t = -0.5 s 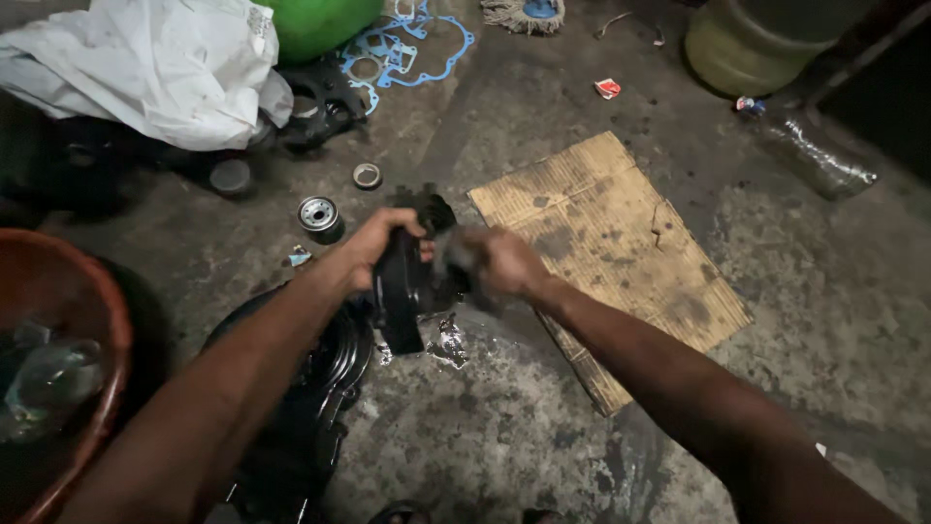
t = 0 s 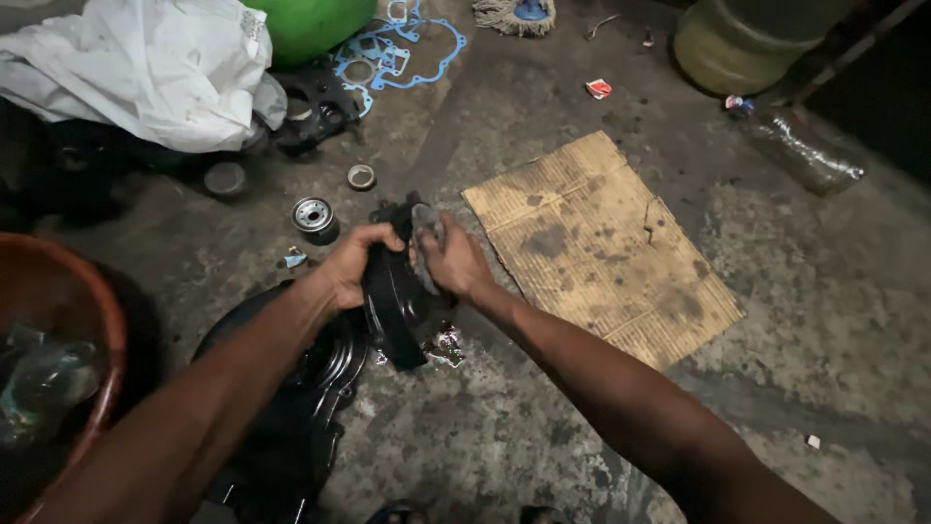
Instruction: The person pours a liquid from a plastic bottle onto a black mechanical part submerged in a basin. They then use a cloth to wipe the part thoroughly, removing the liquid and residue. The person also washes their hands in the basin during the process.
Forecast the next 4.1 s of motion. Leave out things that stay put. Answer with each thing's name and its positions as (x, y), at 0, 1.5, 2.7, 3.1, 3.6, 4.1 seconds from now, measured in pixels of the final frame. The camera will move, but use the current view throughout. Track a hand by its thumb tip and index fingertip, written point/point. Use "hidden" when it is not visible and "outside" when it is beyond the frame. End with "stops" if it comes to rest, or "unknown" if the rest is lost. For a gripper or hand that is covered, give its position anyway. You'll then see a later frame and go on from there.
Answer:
black metal engine cover: (402, 288) (419, 238) (421, 233) (430, 237) (440, 215) (445, 188)
grey wiping cloth: (426, 242) (437, 210) (455, 212) (455, 193) (430, 170) (415, 200)
left hand: (396, 240)/(406, 248) (389, 147)/(430, 169) (423, 175)/(434, 200) (410, 164)/(433, 188) (397, 143)/(426, 167) (383, 136)/(410, 154)
right hand: (421, 233)/(434, 219) (442, 159)/(442, 159) (476, 183)/(473, 165) (462, 183)/(448, 143) (411, 184)/(403, 174) (408, 208)/(392, 185)

